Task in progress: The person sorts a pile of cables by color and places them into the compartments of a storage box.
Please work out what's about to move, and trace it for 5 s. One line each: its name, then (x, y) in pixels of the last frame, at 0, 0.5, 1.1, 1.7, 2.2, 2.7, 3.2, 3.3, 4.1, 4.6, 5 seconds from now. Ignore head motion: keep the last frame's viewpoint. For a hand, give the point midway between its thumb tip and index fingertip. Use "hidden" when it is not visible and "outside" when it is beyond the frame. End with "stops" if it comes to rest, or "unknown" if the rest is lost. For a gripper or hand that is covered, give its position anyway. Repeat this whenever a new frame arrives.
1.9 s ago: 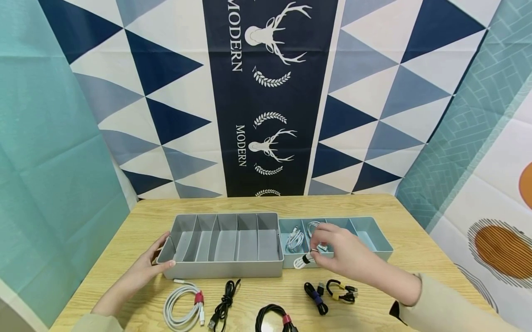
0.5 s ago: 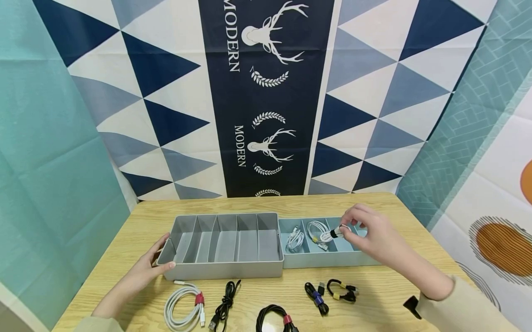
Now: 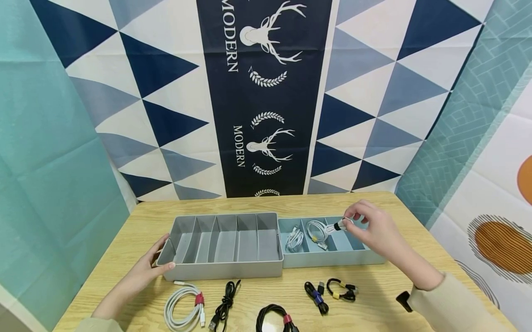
small white cable with black tie: (336, 227) (339, 224) (341, 225) (341, 230) (340, 233) (342, 233) (344, 234) (343, 235) (341, 246) stops

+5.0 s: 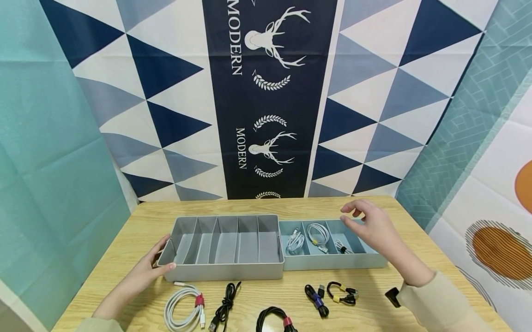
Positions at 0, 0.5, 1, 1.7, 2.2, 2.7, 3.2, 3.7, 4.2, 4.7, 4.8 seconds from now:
right hand: (351, 216) (343, 216) (331, 215) (312, 220) (294, 227) (273, 237) (255, 251) (239, 265) (227, 284) (221, 303) (221, 304)

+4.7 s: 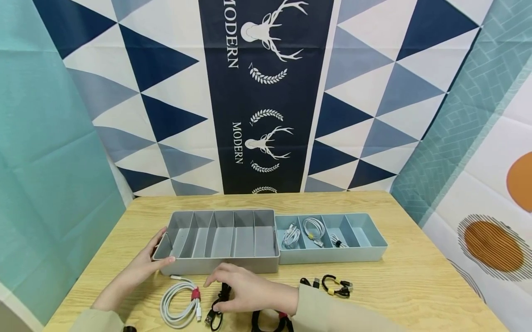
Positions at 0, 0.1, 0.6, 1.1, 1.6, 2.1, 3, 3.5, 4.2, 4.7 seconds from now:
coiled white cable with red tie: (180, 302) (180, 302) (180, 302) (180, 302) (181, 304) (188, 304) (192, 304) (191, 305) (193, 301) (196, 295)
right hand: (217, 297) (217, 298) (211, 302) (206, 304) (205, 305) (212, 304) (214, 303) (210, 304) (208, 295) (212, 288)

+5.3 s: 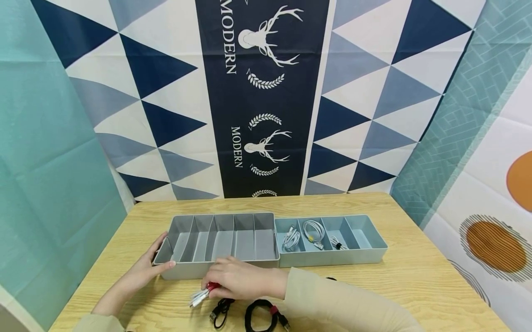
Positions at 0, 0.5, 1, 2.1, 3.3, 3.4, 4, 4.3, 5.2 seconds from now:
coiled white cable with red tie: (201, 296) (206, 293) (211, 289) (233, 272) (266, 249) (269, 246) (290, 232) (298, 227) (328, 218)
right hand: (215, 294) (220, 288) (225, 282) (247, 266) (283, 242) (287, 240) (307, 227) (315, 223) (348, 215)

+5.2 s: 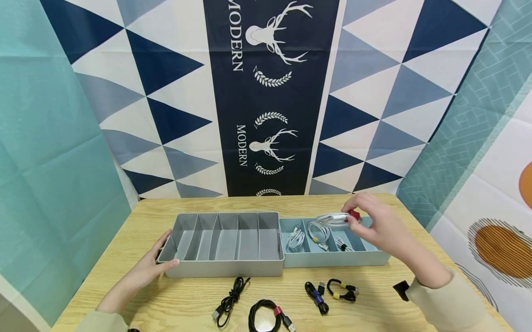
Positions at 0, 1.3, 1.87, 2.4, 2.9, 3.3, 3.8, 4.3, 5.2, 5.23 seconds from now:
coiled white cable with red tie: (335, 219) (364, 216) (367, 220) (369, 222) (371, 226) (371, 229) stops
right hand: (356, 217) (382, 214) (383, 217) (386, 218) (384, 220) (381, 221) (381, 224) (382, 223) (386, 220) (386, 221)

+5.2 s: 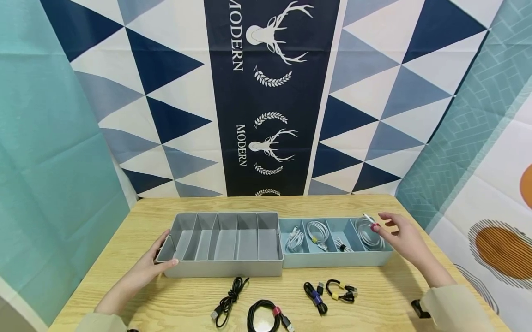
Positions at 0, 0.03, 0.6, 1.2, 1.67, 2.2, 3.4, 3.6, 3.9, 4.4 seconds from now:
left hand: (181, 243) (181, 243) (180, 245) (173, 259) (196, 274) (225, 291) (241, 307) (240, 307) (237, 304) (228, 307)
right hand: (386, 221) (386, 221) (388, 235) (389, 238) stops

